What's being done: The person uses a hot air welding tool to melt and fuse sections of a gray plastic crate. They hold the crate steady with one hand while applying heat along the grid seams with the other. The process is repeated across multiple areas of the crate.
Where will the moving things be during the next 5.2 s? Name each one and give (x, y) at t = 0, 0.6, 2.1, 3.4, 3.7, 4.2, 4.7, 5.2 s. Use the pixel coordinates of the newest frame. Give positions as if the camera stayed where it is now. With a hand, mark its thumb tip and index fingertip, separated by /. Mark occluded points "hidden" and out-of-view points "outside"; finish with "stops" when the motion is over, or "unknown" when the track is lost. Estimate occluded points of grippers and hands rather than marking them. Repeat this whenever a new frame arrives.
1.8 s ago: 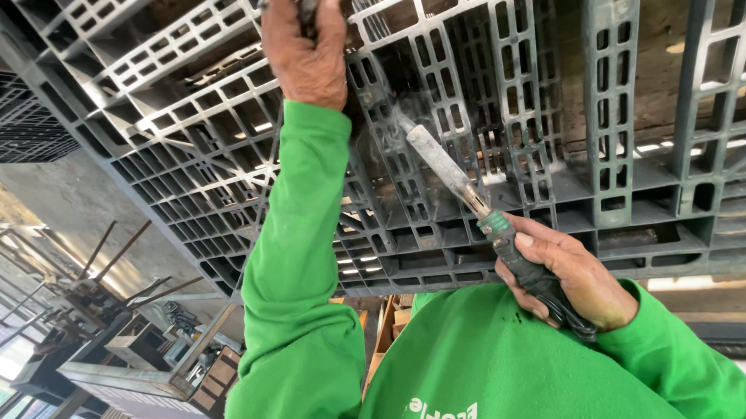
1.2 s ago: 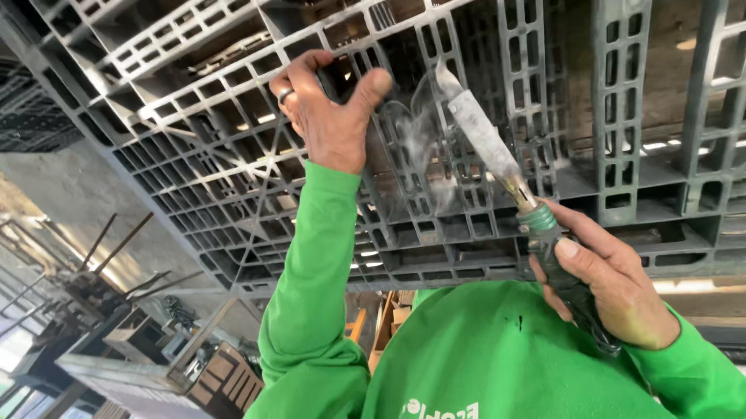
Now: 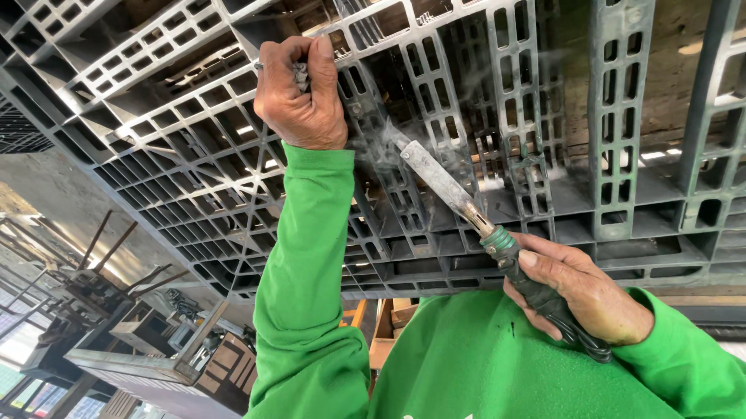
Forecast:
soldering iron with green and black handle: (490, 233) (483, 220) (471, 221) (469, 229) (466, 234) (463, 228) (465, 225) (466, 222)
small crumpled gray rag: (301, 77) (292, 67) (284, 74) (283, 87) stops
left hand: (325, 37)/(318, 49) (309, 24)/(306, 42) (300, 34)/(295, 49) (298, 52)/(296, 53) (298, 52)/(295, 53) (296, 53)/(293, 52) (295, 57)/(288, 52) (299, 50)/(298, 63)
right hand: (526, 257)/(485, 240) (522, 242)/(483, 240) (513, 234)/(510, 271) (508, 241)/(467, 247) (503, 249)/(501, 288) (499, 246)/(476, 259) (501, 234)/(458, 241) (503, 237)/(460, 242)

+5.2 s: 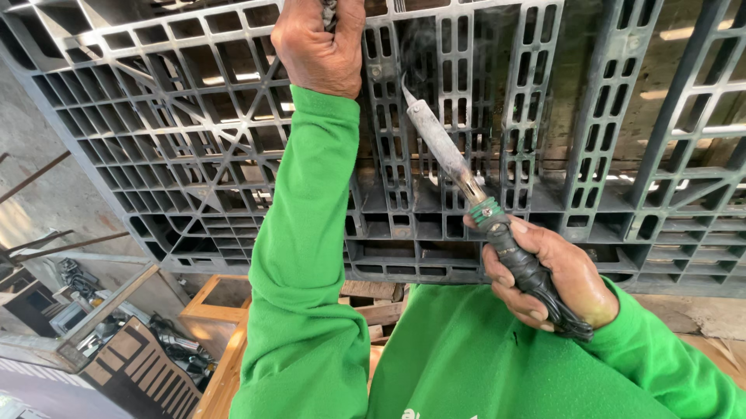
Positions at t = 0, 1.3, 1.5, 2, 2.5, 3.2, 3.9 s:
soldering iron with green and black handle: (481, 205) (480, 203) (477, 208) (472, 220) (538, 184) (545, 165) (539, 199)
small crumpled gray rag: (330, 14) (327, 15) (330, 16) (327, 14) (314, 24) (326, 130) (336, 215)
left hand: outside outside outside outside outside/(326, 19) outside/(323, 32) (347, 189)/(340, 177)
right hand: (519, 223)/(469, 224) (517, 220)/(466, 222) (513, 225)/(465, 226) (501, 251)/(474, 227) (574, 230)/(562, 166) (573, 209)/(580, 144) (566, 242)/(566, 180)

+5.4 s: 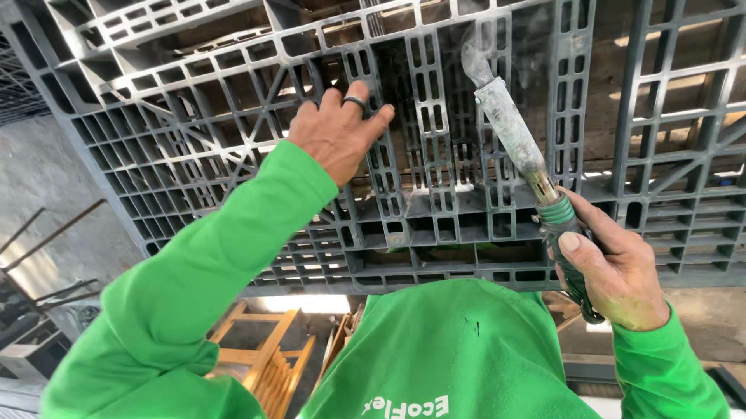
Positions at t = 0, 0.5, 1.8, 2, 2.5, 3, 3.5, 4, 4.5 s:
soldering iron with green and black handle: (549, 198) (536, 228) (616, 138) (592, 140) (591, 134) (590, 133) (580, 131) (536, 166) (532, 147)
small crumpled gray rag: hidden hidden hidden hidden hidden outside (333, 51) stops
left hand: (352, 130)/(387, 104) (347, 135)/(349, 110) (490, 7)/outside (478, 9)/outside (480, 2)/outside (422, 6)/outside (352, 50)/(316, 21) (355, 42)/(319, 4) (354, 48)/(320, 10)
right hand: (567, 239)/(562, 197) (556, 278)/(547, 232) (582, 197)/(630, 141) (594, 183)/(619, 139) (592, 173)/(617, 128) (596, 175)/(617, 126) (591, 173)/(608, 127) (550, 207)/(531, 188) (546, 180)/(525, 177)

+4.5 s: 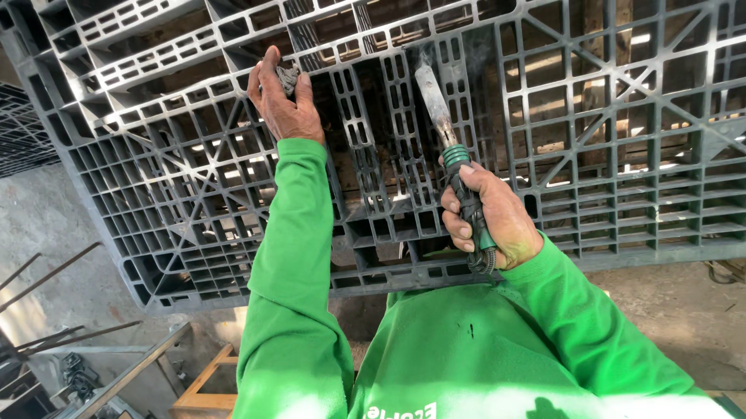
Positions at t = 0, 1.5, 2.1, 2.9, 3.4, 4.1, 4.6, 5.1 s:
soldering iron with green and black handle: (452, 145) (431, 148) (442, 132) stops
small crumpled gray rag: (287, 79) (209, 31) stops
left hand: (307, 79)/(274, 49) (235, 51)/(180, 12) outside (399, 30)/(405, 29) (398, 17)/(405, 30) (405, 24)/(411, 31) (393, 29)/(399, 41) (383, 24)/(395, 33)
right hand: (466, 171)/(452, 172) (444, 172)/(421, 165) (452, 153)/(446, 170) (454, 157)/(432, 153) (437, 168)/(421, 162) (440, 160)/(424, 163) (442, 161)/(424, 167) (450, 161)/(432, 167)

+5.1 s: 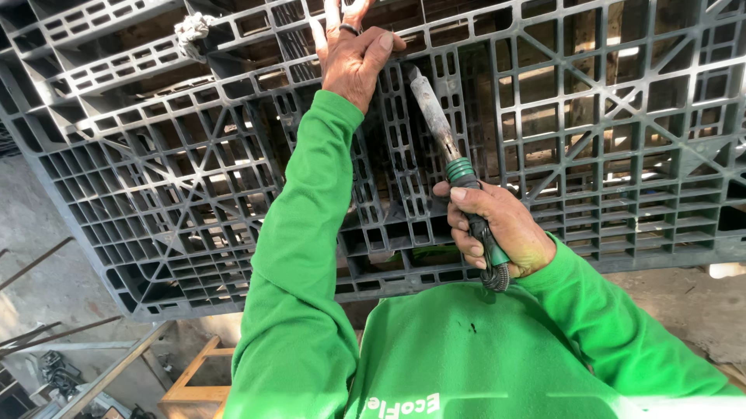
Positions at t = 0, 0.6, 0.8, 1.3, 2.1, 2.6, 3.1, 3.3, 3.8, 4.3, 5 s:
soldering iron with green and black handle: (456, 159) (454, 161) (453, 153) (446, 150) (436, 161) (443, 163) (445, 165) (447, 165) (440, 165) stops
left hand: (388, 42)/(398, 47) (397, 40)/(404, 49) (401, 27)/(410, 43) (395, 24)/(402, 39) (391, 39)/(400, 53) (389, 40)/(400, 52) (387, 38)/(400, 48) (389, 42)/(401, 52) stops
right hand: (460, 191)/(438, 192) (458, 194)/(435, 194) (451, 189)/(429, 191) (441, 182)/(422, 188) (435, 191)/(414, 198) (446, 193)/(426, 197) (448, 198)/(430, 199) (448, 197)/(428, 198) (441, 199)/(420, 201) stops

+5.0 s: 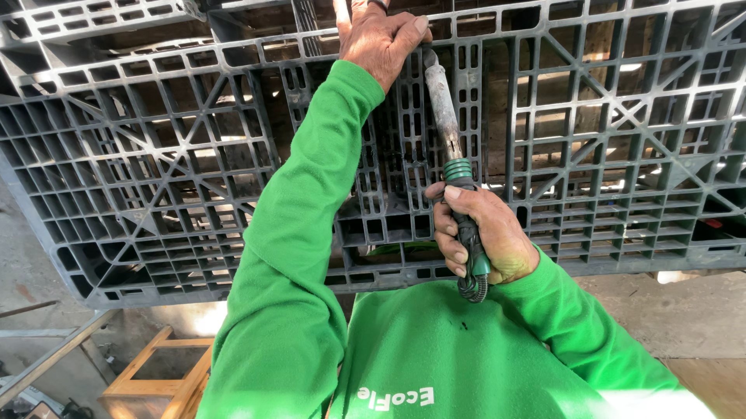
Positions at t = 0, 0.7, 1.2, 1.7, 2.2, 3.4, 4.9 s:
soldering iron with green and black handle: (456, 158) (457, 159) (476, 164) (467, 156) (469, 168) (513, 159) (477, 140)
right hand: (454, 190)/(430, 195) (455, 194)/(434, 191) (489, 206)/(474, 199) (481, 193)/(467, 198) (480, 194)/(467, 201) (518, 215)/(543, 152) (486, 201)/(498, 146)

